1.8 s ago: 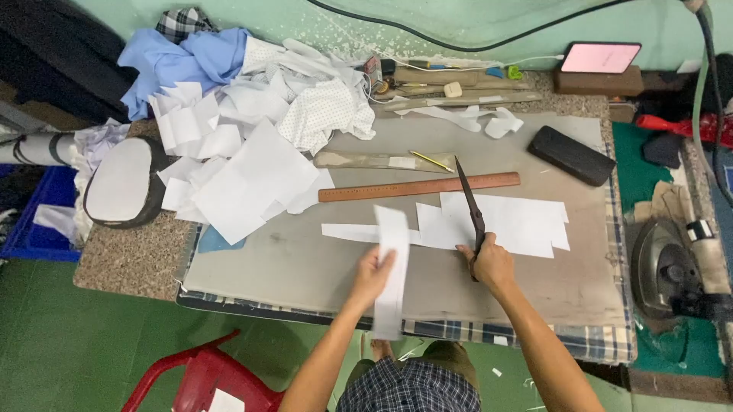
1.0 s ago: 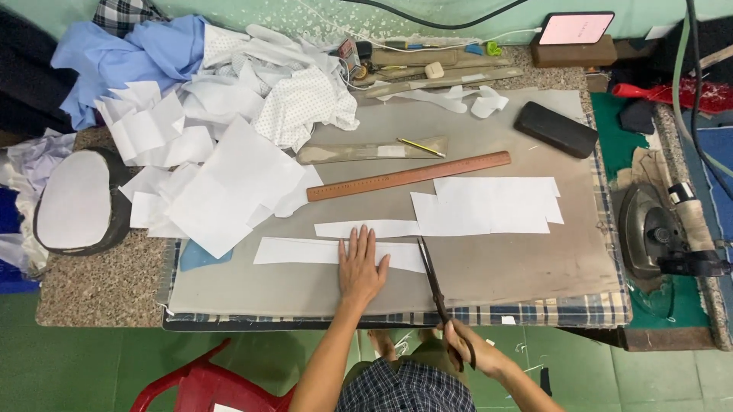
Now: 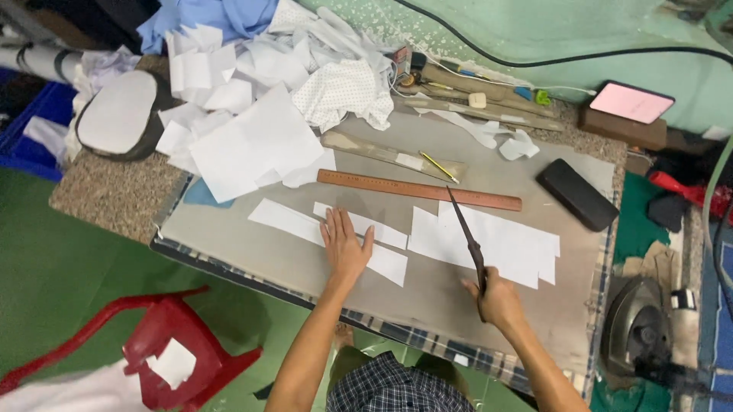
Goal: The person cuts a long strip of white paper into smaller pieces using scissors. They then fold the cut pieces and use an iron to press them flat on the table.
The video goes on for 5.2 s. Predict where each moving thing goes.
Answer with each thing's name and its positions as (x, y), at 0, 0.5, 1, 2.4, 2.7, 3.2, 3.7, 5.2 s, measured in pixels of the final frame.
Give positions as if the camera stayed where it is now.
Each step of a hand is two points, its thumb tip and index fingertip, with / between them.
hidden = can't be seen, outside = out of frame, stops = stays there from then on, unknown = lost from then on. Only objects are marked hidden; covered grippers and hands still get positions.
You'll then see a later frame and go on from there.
large black scissors: (474, 248) (472, 220) (471, 221) (470, 220) (470, 220) (499, 305) (503, 337) (470, 331)
long curved white paper strip: (326, 238) (326, 238) (326, 238) (344, 257) (348, 258) (363, 269) (363, 264) (365, 263)
short narrow white paper strip: (361, 225) (393, 293) (301, 322) stops
left hand: (372, 228)/(345, 210) (384, 306)/(380, 295) (407, 283)/(379, 269) (416, 297)/(396, 281) (417, 300)/(398, 284) (398, 312)/(378, 294) (403, 309)/(381, 289) (402, 307)/(379, 289)
right hand: (465, 284)/(484, 277) (470, 251)/(489, 241) (469, 253)/(488, 242) (469, 252)/(488, 242) (469, 252)/(489, 242) (526, 338)/(523, 339) (532, 361)/(525, 344) (493, 358)/(491, 361)

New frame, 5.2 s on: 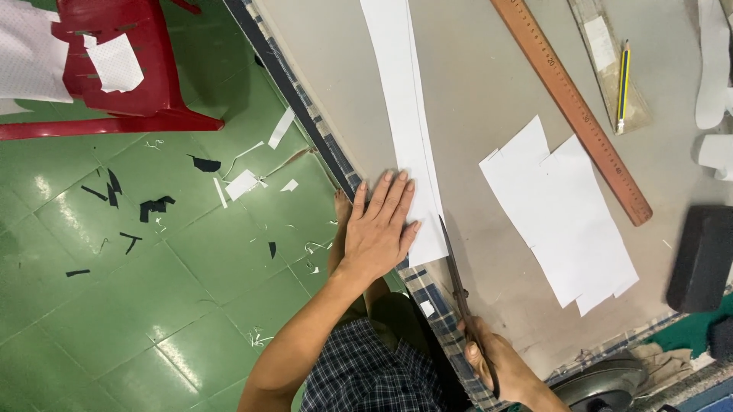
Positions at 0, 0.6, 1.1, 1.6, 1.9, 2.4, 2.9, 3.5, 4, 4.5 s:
large black scissors: (460, 295) (460, 295) (460, 297) (452, 262) (449, 258) (449, 256) (448, 240) (448, 272) (443, 272) (442, 275)
long curved white paper strip: (412, 132) (411, 134) (409, 124) (409, 128) (407, 129) (406, 128) (406, 132) (422, 191) (422, 186) (421, 182)
left hand: (421, 221)/(413, 179) (421, 220)/(414, 179) (421, 219)/(413, 178) (418, 219)/(412, 178) (418, 220)/(411, 179) (418, 217)/(412, 177) (418, 219)/(416, 179) (420, 177)/(423, 128) (425, 188)/(426, 133) (425, 188)/(427, 132)
right hand: (469, 345)/(453, 333) (468, 343)/(455, 334) (461, 336)/(456, 315) (455, 311)/(443, 301) (450, 303)/(442, 296) (447, 294)/(441, 298) (453, 285)/(438, 280) (446, 315)/(433, 302) (439, 315)/(432, 303) (434, 317)/(433, 313)

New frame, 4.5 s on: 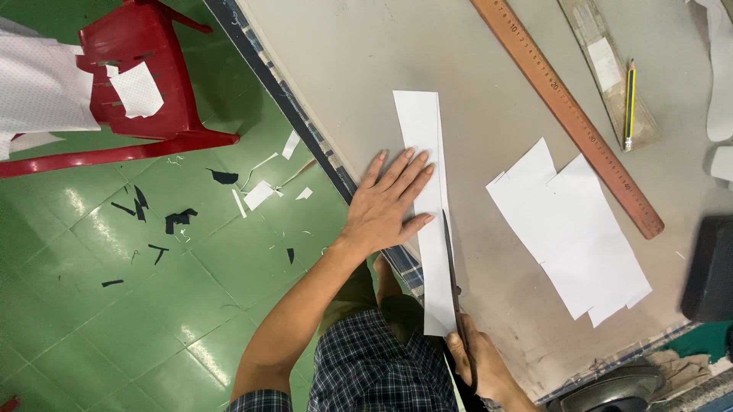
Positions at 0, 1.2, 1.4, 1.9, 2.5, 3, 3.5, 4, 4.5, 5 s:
large black scissors: (455, 292) (448, 255) (449, 252) (447, 250) (447, 251) (446, 219) (441, 217) (442, 209) (441, 206) (442, 199)
long curved white paper strip: (429, 211) (430, 211) (430, 209) (429, 206) (429, 208) (428, 205) (424, 199) (423, 194) (424, 191) (425, 188)
left hand: (434, 216)/(434, 164) (427, 202)/(430, 161) (426, 201)/(430, 160) (425, 200)/(430, 159) (425, 200)/(430, 159) (424, 198)/(426, 156) (419, 143)/(427, 100) stops
right hand: (448, 334)/(446, 328) (441, 298)/(439, 285) (440, 293)/(440, 279) (439, 292)/(436, 292) (435, 290)/(432, 289) (437, 261)/(433, 251) (432, 260)/(425, 255) (431, 250)/(425, 251) (425, 246)/(424, 259) (431, 238)/(425, 238)

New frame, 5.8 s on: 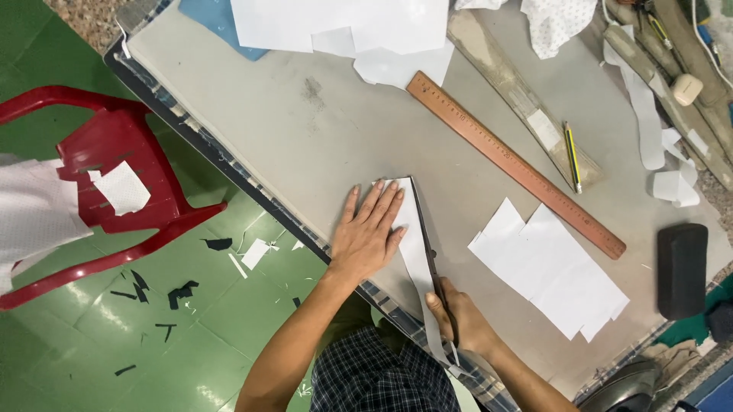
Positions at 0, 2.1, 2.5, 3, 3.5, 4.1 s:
large black scissors: (431, 255) (608, 270) stops
long curved white paper strip: (418, 269) (440, 274) (402, 235) (397, 229) (396, 228) (492, 399)
left hand: (406, 229)/(402, 190) outside (402, 253)/(396, 200) (410, 254)/(393, 201) (408, 250)/(390, 193) outside/(488, 406)
right hand: (425, 295)/(421, 289) (376, 355)/(376, 361) (473, 327)/(498, 320) (541, 304)/(568, 290) (432, 355)/(468, 334) (464, 388)/(474, 371)

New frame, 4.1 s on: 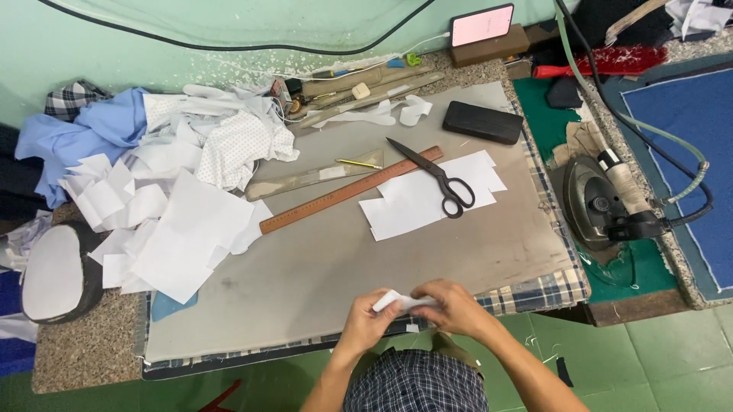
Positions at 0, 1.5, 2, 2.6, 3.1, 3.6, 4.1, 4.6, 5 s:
long curved white paper strip: (401, 301) (374, 280) (370, 281) (336, 280) (326, 283) (345, 281) (356, 278) stops
left hand: (402, 306)/(407, 307) (354, 279)/(339, 263) (338, 278)/(323, 267) (371, 307)/(362, 278) (344, 317)/(338, 286) (365, 320)/(359, 287) (378, 316)/(373, 285) (386, 312)/(382, 282) (381, 313)/(379, 280)
right hand: (414, 315)/(412, 300) (426, 287)/(431, 261) (425, 286)/(433, 262) (424, 288)/(431, 260) (419, 284)/(427, 261) (378, 319)/(375, 290) (479, 261)/(489, 242) (396, 309)/(395, 282) (407, 275)/(415, 258)

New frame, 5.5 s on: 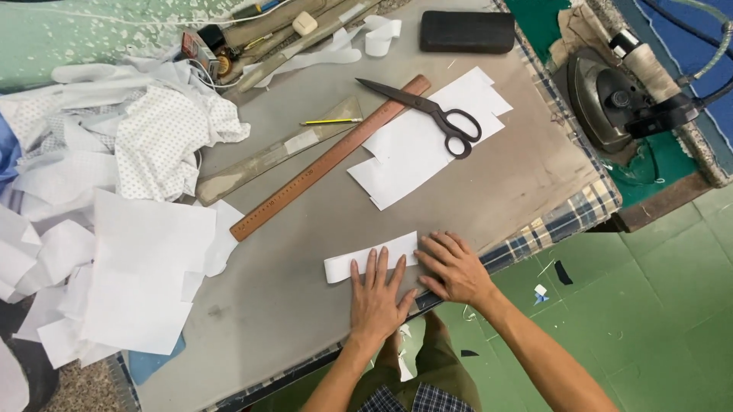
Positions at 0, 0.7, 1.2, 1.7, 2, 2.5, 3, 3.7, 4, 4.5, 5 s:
left hand: (416, 291)/(404, 256) (416, 289)/(405, 256) (375, 295)/(351, 260) (376, 292)/(359, 261) (376, 292)/(360, 261) (376, 291)/(359, 260) (375, 290)/(359, 260) (376, 290)/(359, 260) (375, 292)/(360, 261) (373, 288)/(359, 256) (370, 280)/(357, 253)
right hand: (419, 280)/(415, 252) (417, 278)/(412, 254) (416, 278)/(410, 250) (416, 276)/(410, 250) (416, 277)/(410, 251) (417, 276)/(411, 251) (417, 276)/(412, 251) (418, 275)/(413, 251) (419, 276)/(413, 252) (427, 277)/(417, 247) (441, 249)/(409, 243)

